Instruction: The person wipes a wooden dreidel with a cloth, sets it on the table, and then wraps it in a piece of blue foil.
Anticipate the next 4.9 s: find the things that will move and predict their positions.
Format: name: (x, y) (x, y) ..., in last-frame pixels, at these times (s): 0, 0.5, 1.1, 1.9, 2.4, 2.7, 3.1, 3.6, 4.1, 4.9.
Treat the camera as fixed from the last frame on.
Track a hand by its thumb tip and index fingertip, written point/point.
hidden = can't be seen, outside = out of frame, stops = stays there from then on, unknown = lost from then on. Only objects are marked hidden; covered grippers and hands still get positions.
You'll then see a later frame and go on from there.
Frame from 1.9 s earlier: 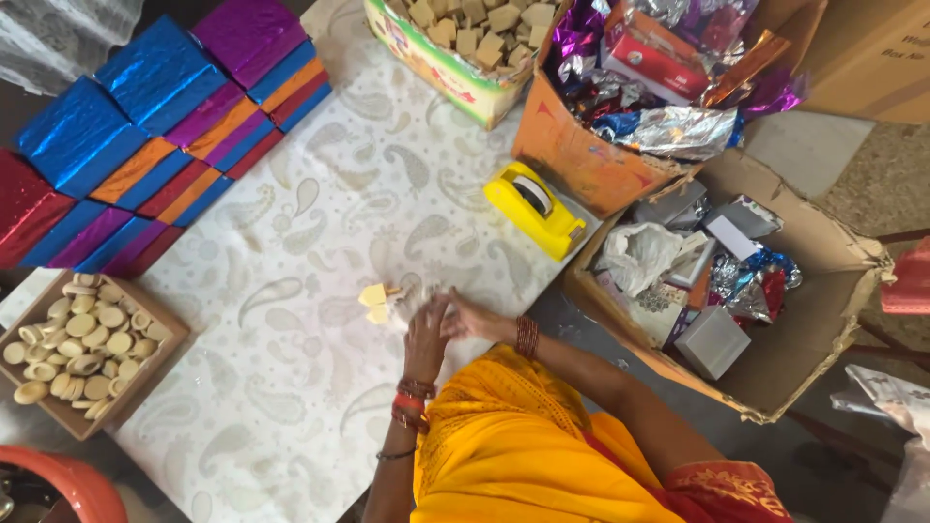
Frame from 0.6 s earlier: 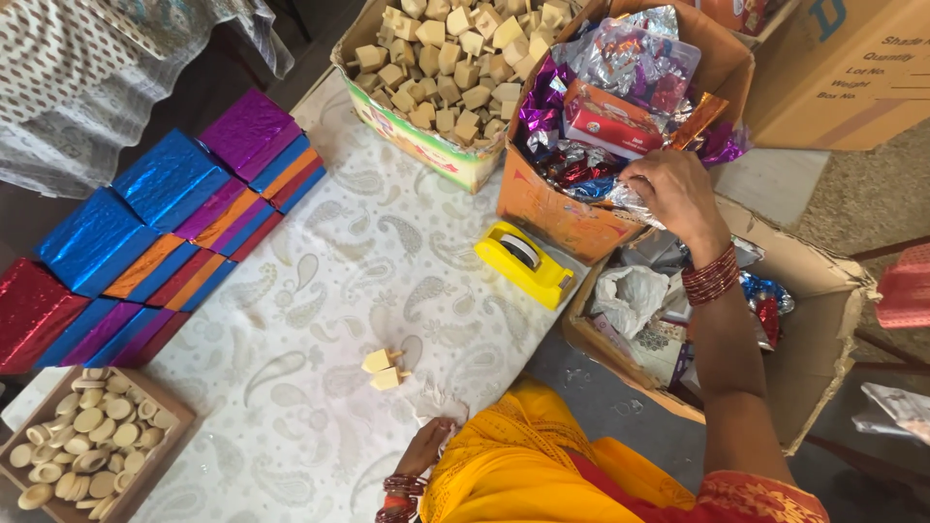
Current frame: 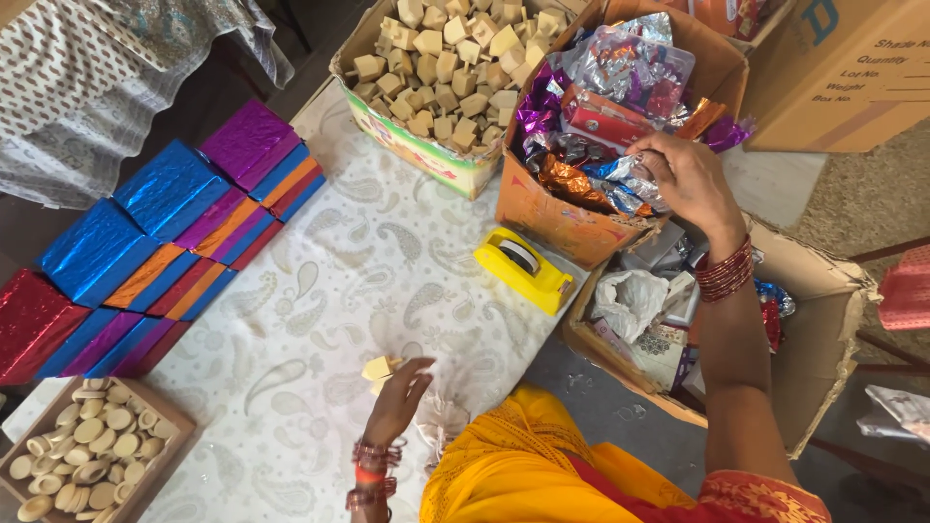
blue and silver foil sheet: (628, 183) (632, 197) (642, 153) (669, 156) (640, 137) (679, 112) (730, 119) (727, 124) (775, 139) (588, 207)
red foil sheet: hidden hidden hidden hidden hidden hidden (580, 120) (580, 120) (571, 149) (572, 133)
purple foil sheet: (724, 134) (724, 134) (724, 134) (704, 100) (680, 70) (691, 41) (686, 54) (673, 66) (644, 101) (642, 90)
orange foil piece: (570, 182) hidden hidden hidden (600, 201) (581, 184) (555, 161) stops
left hand: (425, 375)/(427, 357) (618, 202)/(619, 160) (605, 166)/(597, 166) (636, 128)/(647, 114) (603, 93)/(614, 77) (641, 69)/(665, 47) (727, 95)/(724, 82) (722, 100)/(724, 89) (771, 107)/(769, 107) (543, 216)/(561, 204)
right hand: (642, 154)/(634, 148) (640, 188)/(631, 180) (618, 207)/(617, 192) (621, 223)/(616, 206) (636, 211)/(623, 189) (593, 215)/(581, 204) (560, 211)/(556, 181) (561, 200)/(571, 160) (554, 182)/(581, 130) (694, 150)/(683, 125)

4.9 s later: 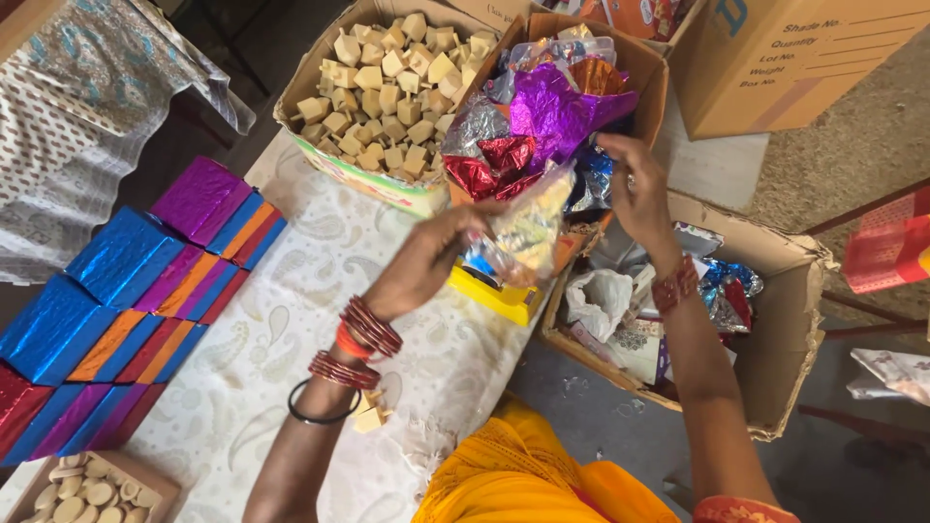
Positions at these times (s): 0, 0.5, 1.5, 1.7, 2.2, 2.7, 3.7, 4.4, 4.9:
blue and silver foil sheet: (523, 232) (583, 270) (571, 277) (570, 273) (552, 281) (530, 274) (349, 377) (366, 455) (321, 449)
red foil sheet: (491, 166) (525, 174) (516, 129) (515, 128) (546, 105) (524, 161) (558, 150) stops
purple foil sheet: (564, 110) (588, 135) (595, 122) (597, 120) (606, 101) (598, 102) stops
left hand: (477, 249)/(491, 236) (603, 372)/(617, 358) (583, 375)/(587, 366) (580, 373)/(575, 369) (570, 378)/(580, 367) (559, 366)/(576, 346) (361, 462)/(362, 446) (396, 521)/(400, 507) outside
right hand: (623, 162)/(608, 140) (575, 186)/(564, 162) (540, 200)/(562, 186) (544, 194)/(572, 181) (575, 158)/(593, 112) (583, 198)/(556, 180) (458, 255)/(439, 240) (365, 420)/(332, 403) (357, 403)/(360, 390)

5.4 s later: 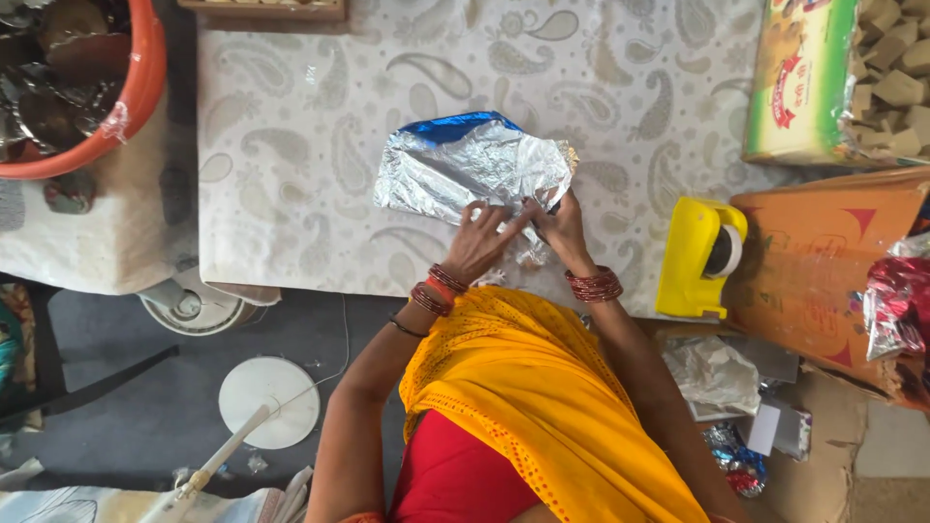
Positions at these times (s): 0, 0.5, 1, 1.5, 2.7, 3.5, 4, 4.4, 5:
blue and silver foil sheet: (472, 167) (474, 179) (488, 210) (504, 221) (531, 287) (550, 271) (548, 277) (542, 274) (539, 280)
red foil sheet: (901, 298) (901, 298) (901, 298) (901, 298) hidden outside outside outside outside
left hand: (505, 237)/(529, 209) (494, 244)/(513, 228) (499, 258)/(517, 243) (506, 270)/(519, 256) (495, 256)/(494, 236) (511, 228)/(505, 226) (505, 235)/(500, 233) stops
right hand: (527, 200)/(538, 179) (538, 199)/(557, 174) (545, 254)/(521, 229) (541, 271)/(541, 253) (564, 281)/(570, 265) outside outside (923, 353)/outside (898, 345)/(886, 333)

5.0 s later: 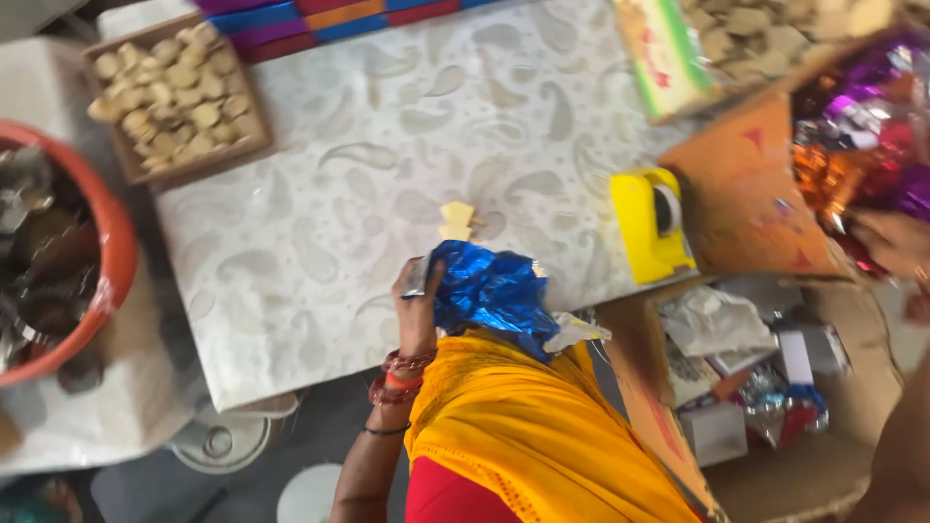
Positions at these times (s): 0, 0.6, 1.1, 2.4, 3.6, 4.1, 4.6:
blue and silver foil sheet: (490, 295) (511, 306) (493, 306) (502, 314) (399, 252) (411, 254) (427, 251)
red foil sheet: (869, 186) (854, 218) stops
left hand: (440, 263)/(439, 263) (465, 285)/(463, 274) (449, 287)/(409, 258) (466, 271)/(476, 278) (292, 263)/(296, 270) (312, 257)/(322, 271) (331, 250)/(337, 257)
right hand: (852, 238)/(838, 232) (500, 285)/(496, 224) (496, 268)/(481, 238) (487, 270)/(483, 265) (627, 262)/(628, 257) (621, 269)/(629, 266) (617, 268)/(631, 259)

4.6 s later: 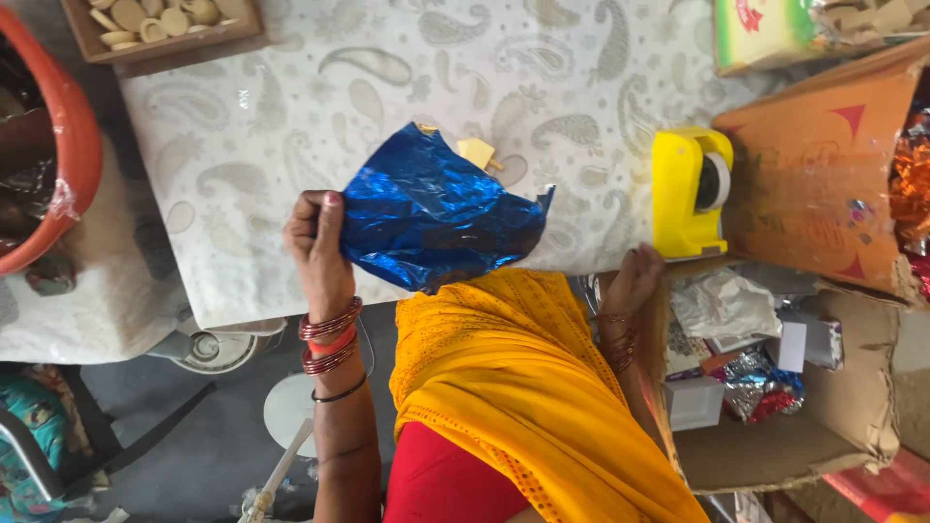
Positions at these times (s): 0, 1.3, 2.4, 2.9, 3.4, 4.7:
blue and silver foil sheet: (436, 214) (435, 232) (444, 299) (484, 302) (484, 304) (492, 309)
left hand: (330, 198)/(336, 206) (322, 191)/(334, 200) (480, 314)/(478, 279) (472, 286)/(473, 278) (464, 278)/(462, 281) (492, 285)/(490, 282)
right hand: (631, 254)/(648, 247) (523, 239)/(522, 238) (502, 324)/(472, 276) (513, 313)/(508, 274) (515, 308)/(516, 273) (536, 284)/(522, 258)

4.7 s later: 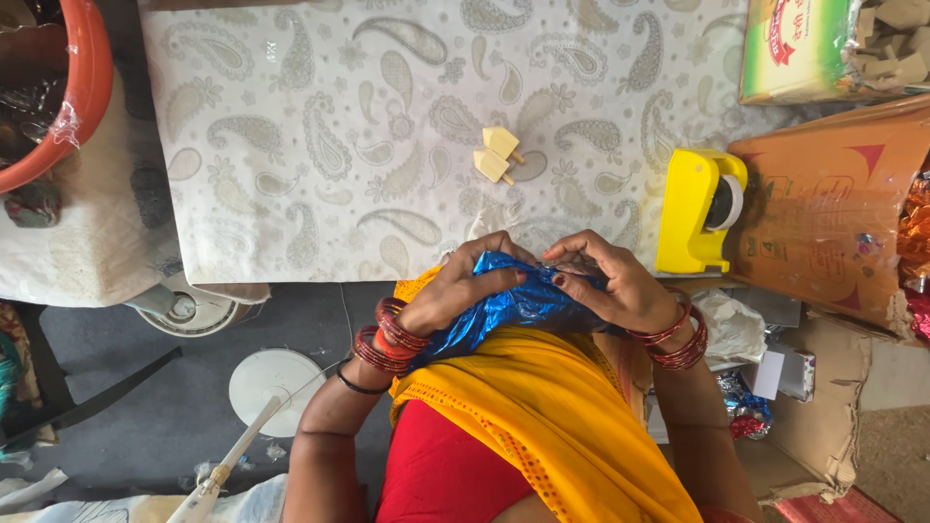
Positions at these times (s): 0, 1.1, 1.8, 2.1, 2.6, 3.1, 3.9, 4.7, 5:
blue and silver foil sheet: (516, 302) (527, 303) (529, 306) (535, 312) (532, 305) stops
left hand: (522, 278)/(519, 276) (526, 251)/(537, 270) (538, 297)/(543, 286) (535, 308)/(544, 290) (539, 297)/(534, 274) (547, 291)/(537, 278) (549, 291)/(539, 275) (548, 298)/(542, 284) (548, 298)/(541, 283)
right hand: (563, 282)/(551, 255) (553, 284)/(545, 265) (555, 284)/(554, 270) (558, 291)/(552, 277) (554, 274)/(552, 262) (564, 275)/(554, 265) (561, 276)/(553, 264) (561, 266)/(556, 251) (552, 286)/(542, 270)

